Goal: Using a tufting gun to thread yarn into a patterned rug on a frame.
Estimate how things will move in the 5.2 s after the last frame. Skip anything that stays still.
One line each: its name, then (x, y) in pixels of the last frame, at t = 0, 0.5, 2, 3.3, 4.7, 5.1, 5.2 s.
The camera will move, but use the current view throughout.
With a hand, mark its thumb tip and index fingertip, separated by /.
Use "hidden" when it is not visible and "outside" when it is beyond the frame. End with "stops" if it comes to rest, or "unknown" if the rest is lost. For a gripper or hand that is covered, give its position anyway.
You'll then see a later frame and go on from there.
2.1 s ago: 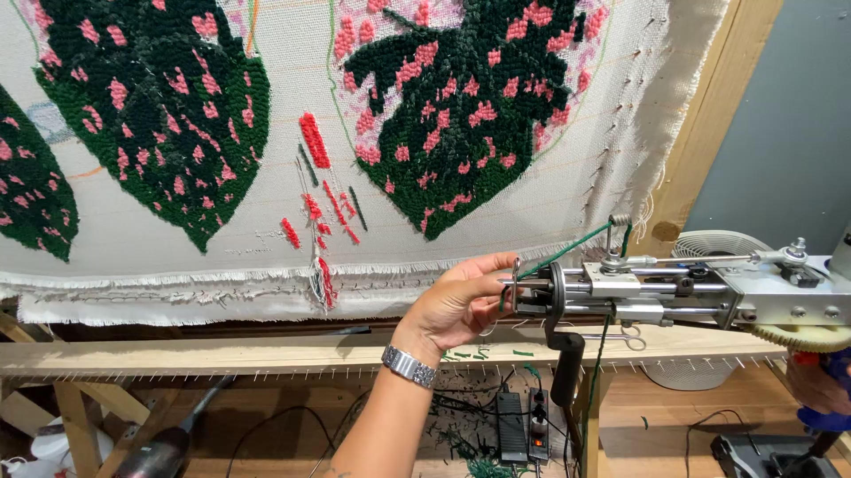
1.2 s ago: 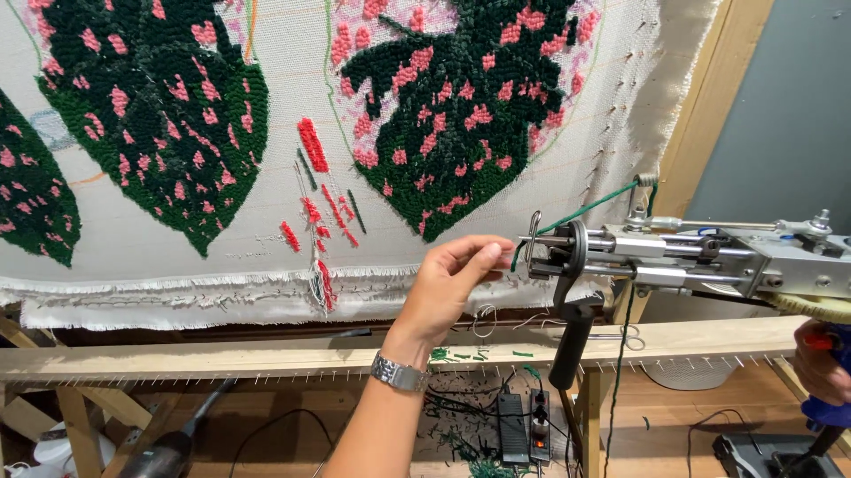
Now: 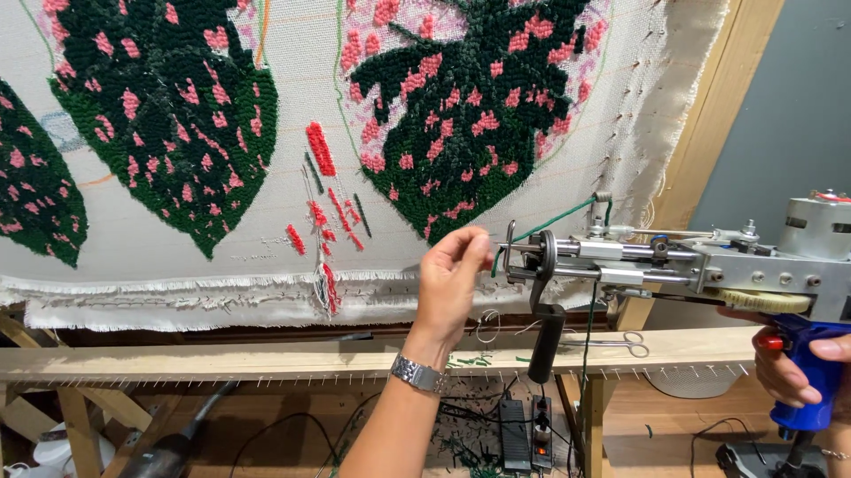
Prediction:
silver and blue tufting gun: (711, 271) (729, 271) (708, 261) (688, 266) (765, 256) (763, 250) (756, 247)
green yarn strand: (551, 220) (564, 215) (549, 204) (528, 213) hidden (609, 160) (604, 163)
left hand: (483, 241)/(492, 239) (506, 261)/(522, 251) (568, 327)/(573, 274) (573, 326)/(582, 327) (634, 276)/(629, 276) (636, 270)/(624, 268) (633, 270)/(621, 269)
right hand: (821, 344)/(719, 310) (829, 347)/(798, 371) (824, 349)/(799, 375) (809, 349)/(767, 357) unknown

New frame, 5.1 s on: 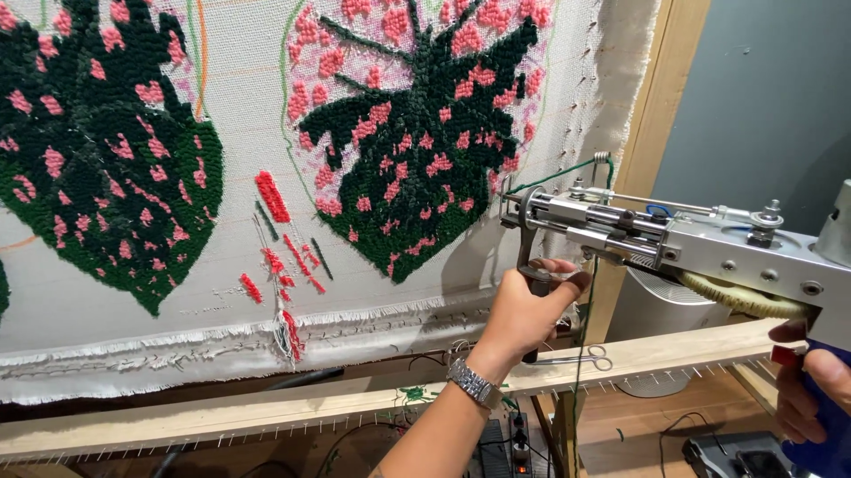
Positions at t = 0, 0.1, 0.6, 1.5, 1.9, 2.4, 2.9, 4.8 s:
silver and blue tufting gun: (691, 250) (685, 248) (674, 254) (667, 248) (647, 241) (641, 240) (650, 228) (748, 205)
green yarn strand: (553, 175) (549, 178) (545, 186) (541, 181) (528, 169) (530, 169) (525, 151) hidden
left hand: (585, 280)/(575, 279) (583, 280)/(573, 280) (571, 286)/(567, 283) (566, 281)/(564, 276) (539, 260)/(550, 260) (535, 251)/(542, 257) (535, 243)/(545, 243) (597, 252)/(619, 255)
right hand: (824, 356)/(778, 339) (819, 355)/(772, 341) (792, 353)/(757, 348) (781, 343)/(746, 342) (724, 330)/(714, 321) (704, 324)/(694, 331) (724, 318)/(703, 322) unknown

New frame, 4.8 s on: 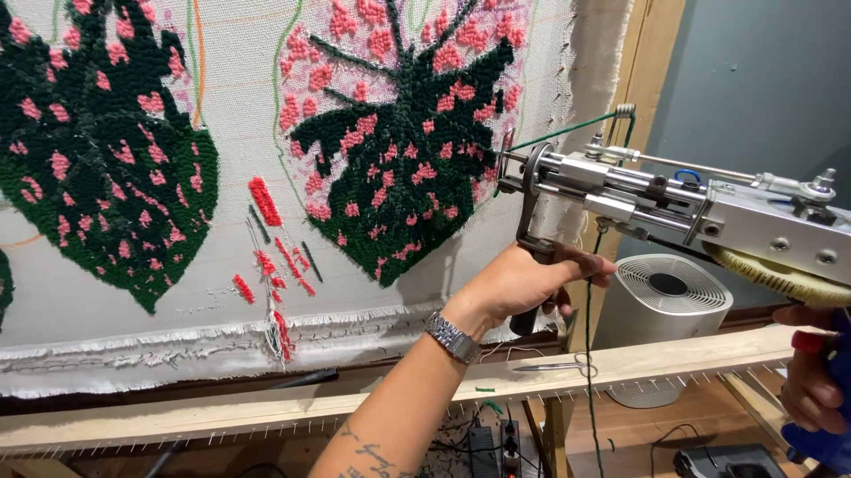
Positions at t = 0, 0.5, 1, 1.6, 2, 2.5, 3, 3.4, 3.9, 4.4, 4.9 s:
silver and blue tufting gun: (731, 223) (720, 222) (688, 232) (674, 249) (681, 249) (683, 251) (664, 250) (656, 248) (632, 246) (621, 245) (621, 239)
green yarn strand: hidden (566, 141) (547, 166) (520, 184) (526, 186) (530, 188) (526, 190) (524, 188) (513, 179) (508, 175) (511, 158)
left hand: (587, 265)/(609, 269) (458, 181)/(459, 161) (430, 171)/(427, 169) (565, 294)/(576, 272) (573, 305)/(587, 310) (573, 324)/(574, 325) (568, 314)/(577, 311) (561, 309)/(571, 305) (544, 282)/(551, 284) (526, 271)/(532, 268) (526, 260)/(534, 255)

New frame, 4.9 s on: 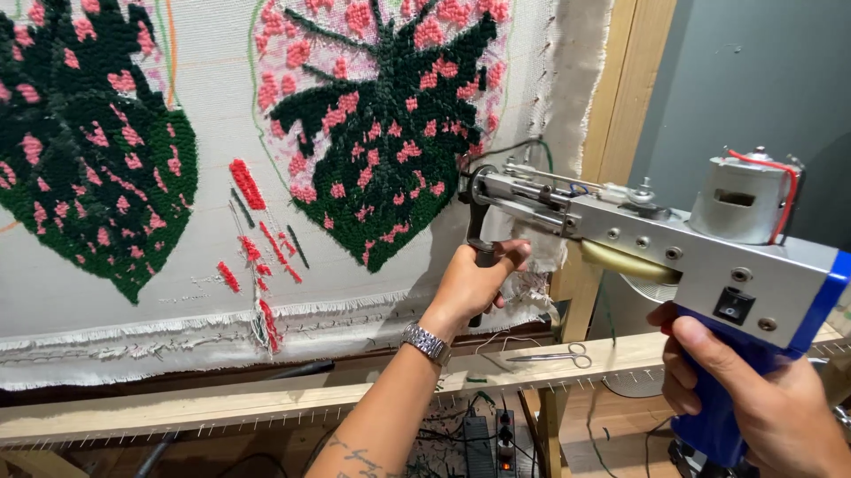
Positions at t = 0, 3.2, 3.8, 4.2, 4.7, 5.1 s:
silver and blue tufting gun: (616, 231) (703, 208) (692, 210) stops
green yarn strand: (503, 149) (552, 131) (543, 134) stops
left hand: (520, 254)/(528, 248) (435, 185)/(431, 178) (436, 183)/(430, 184) (448, 193)/(442, 186) (433, 200)/(422, 183) (450, 175)/(436, 154)
right hand: (681, 323)/(665, 324) (845, 349)/outside (808, 326)/(756, 325) (813, 328)/(741, 304) (810, 338)/(778, 354) (813, 344)/(769, 347)

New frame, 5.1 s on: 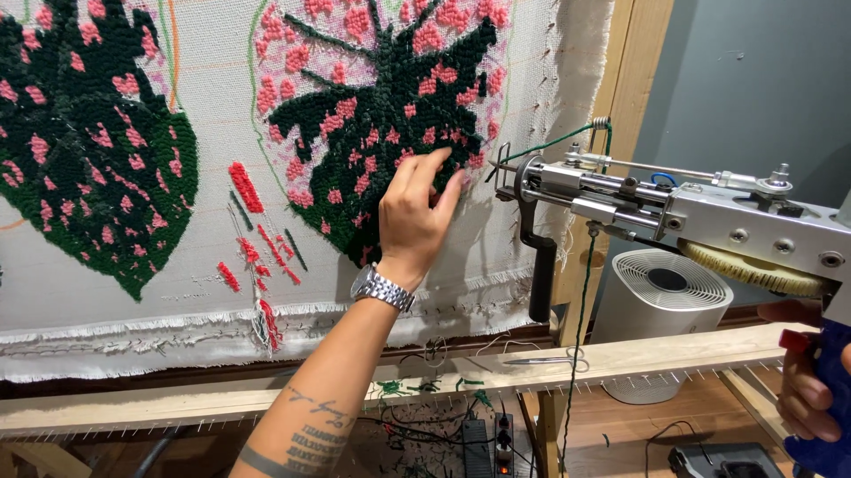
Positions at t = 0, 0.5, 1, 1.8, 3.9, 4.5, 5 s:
silver and blue tufting gun: (701, 219) (683, 224) (655, 227) (636, 226) (722, 226) (665, 236) (656, 236)
green yarn strand: (551, 142) (535, 151) (516, 158) (511, 157) hidden (529, 168) (522, 174)
left hand: (458, 175)/(445, 154) (472, 224)/(465, 210) (558, 263)/(574, 266) (559, 260)/(560, 268) (584, 273)/(596, 275) (559, 307)/(563, 307) (560, 294)/(566, 303)
right hand: (826, 351)/(780, 353) (833, 344)/(748, 319) (798, 334)/(724, 316) (752, 326)/(707, 318) unknown

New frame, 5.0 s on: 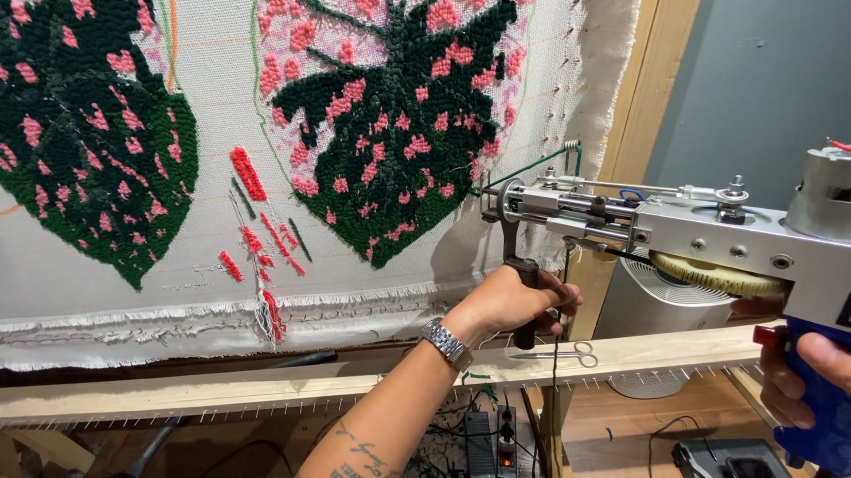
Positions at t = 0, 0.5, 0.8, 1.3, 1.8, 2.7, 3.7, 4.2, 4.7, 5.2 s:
silver and blue tufting gun: (669, 232) (671, 233) (667, 231) (655, 229) (622, 232) (655, 231) (665, 236) (641, 226) (633, 222) (642, 217)
green yarn strand: (528, 166) (531, 168) (528, 165) (525, 166) (510, 157) (521, 160) (528, 168) (518, 158) (518, 154) (527, 143)
left hand: (568, 291)/(574, 301) (566, 304)/(583, 299) (565, 291)/(580, 295) (568, 288)/(576, 292) (542, 261)/(550, 266) (560, 270)/(569, 249) (575, 298)/(584, 299) (555, 273)/(570, 274) (547, 261)/(556, 266) (556, 251)/(562, 255)
right hand: (803, 336)/(744, 329) (810, 339)/(746, 325) (804, 334)/(737, 318) (785, 331)/(736, 337) (697, 330)/(683, 315) (784, 345)/(731, 338) (817, 347)/(751, 326) (759, 332)/(715, 319) (728, 323)/(700, 320) (737, 324)/(707, 322)

